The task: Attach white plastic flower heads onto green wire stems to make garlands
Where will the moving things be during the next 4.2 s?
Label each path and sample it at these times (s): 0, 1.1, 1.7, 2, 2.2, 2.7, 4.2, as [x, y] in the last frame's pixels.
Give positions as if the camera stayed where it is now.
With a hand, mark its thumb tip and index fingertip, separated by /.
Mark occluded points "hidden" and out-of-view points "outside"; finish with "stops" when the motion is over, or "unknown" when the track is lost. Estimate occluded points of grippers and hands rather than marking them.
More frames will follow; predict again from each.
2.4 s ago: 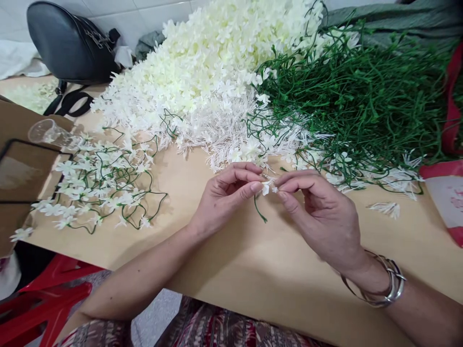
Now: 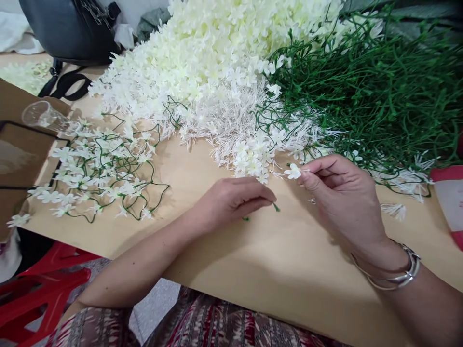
green wire stem: [260, 204] [250, 198] [251, 204] [252, 205] [252, 205] [250, 193] [254, 199]
white plastic flower head: [293, 172] [276, 194] [277, 195] [277, 196] [276, 197] [275, 179] [286, 191]
left hand: [272, 204]/[277, 206] [270, 189]/[271, 188] [281, 193]/[271, 192] [283, 195]/[273, 195] [283, 196]/[274, 196] [276, 177]/[270, 180] [291, 204]/[279, 197]
right hand: [294, 173]/[302, 175] [275, 196]/[285, 198] [278, 193]/[282, 193] [279, 196]/[281, 195] [278, 197]/[278, 196] [292, 188]/[297, 168] [286, 193]/[283, 192]

